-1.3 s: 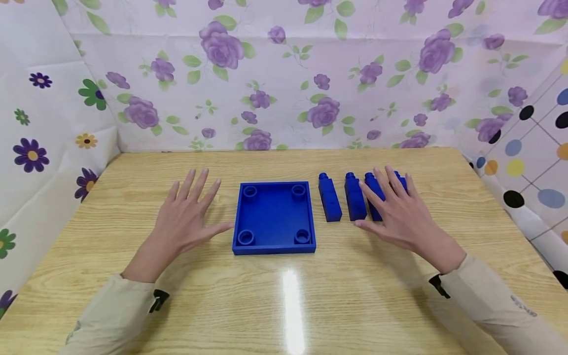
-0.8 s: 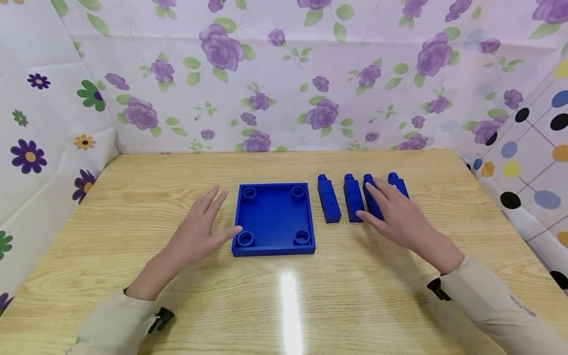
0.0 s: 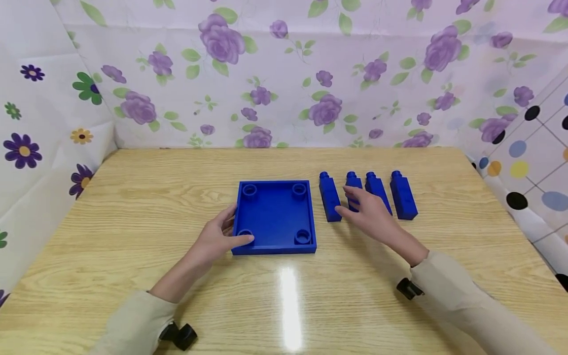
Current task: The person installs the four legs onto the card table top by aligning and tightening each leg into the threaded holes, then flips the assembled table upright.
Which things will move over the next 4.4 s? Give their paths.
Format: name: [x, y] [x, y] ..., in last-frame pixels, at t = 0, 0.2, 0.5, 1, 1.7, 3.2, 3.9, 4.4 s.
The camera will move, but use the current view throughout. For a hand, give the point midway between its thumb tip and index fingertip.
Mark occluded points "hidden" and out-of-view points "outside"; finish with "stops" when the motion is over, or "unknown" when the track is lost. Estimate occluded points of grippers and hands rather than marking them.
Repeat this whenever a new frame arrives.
blue table leg: [330, 197] [330, 197] [330, 197] [329, 196] [331, 181] [290, 160] [256, 168] [247, 172]
right hand: [336, 197] [331, 196] [328, 196] [327, 208] [333, 186] [294, 139] [246, 148] [235, 158]

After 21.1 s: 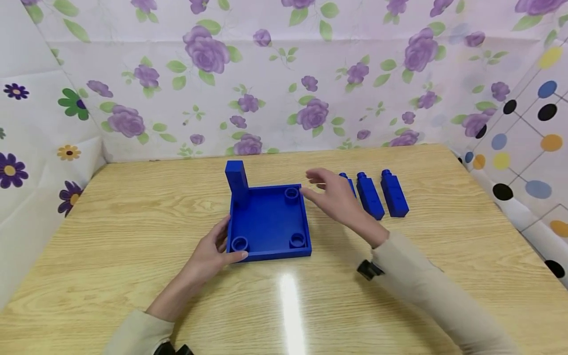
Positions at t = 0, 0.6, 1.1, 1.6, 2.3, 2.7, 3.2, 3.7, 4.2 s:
blue table leg: [350, 187] [350, 187] [344, 198] [339, 200] [346, 169] [342, 164] [341, 167] [324, 163] [297, 172]
right hand: [299, 181] [345, 197] [342, 204] [339, 212] [348, 174] [349, 161] [350, 150] [320, 143] [290, 153]

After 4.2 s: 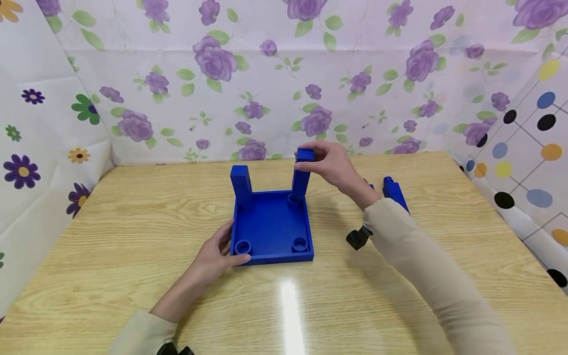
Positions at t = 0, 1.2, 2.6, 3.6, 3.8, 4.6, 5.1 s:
right hand: [294, 158] [289, 165] [285, 169] [289, 163] [287, 165] [285, 168] [287, 162]

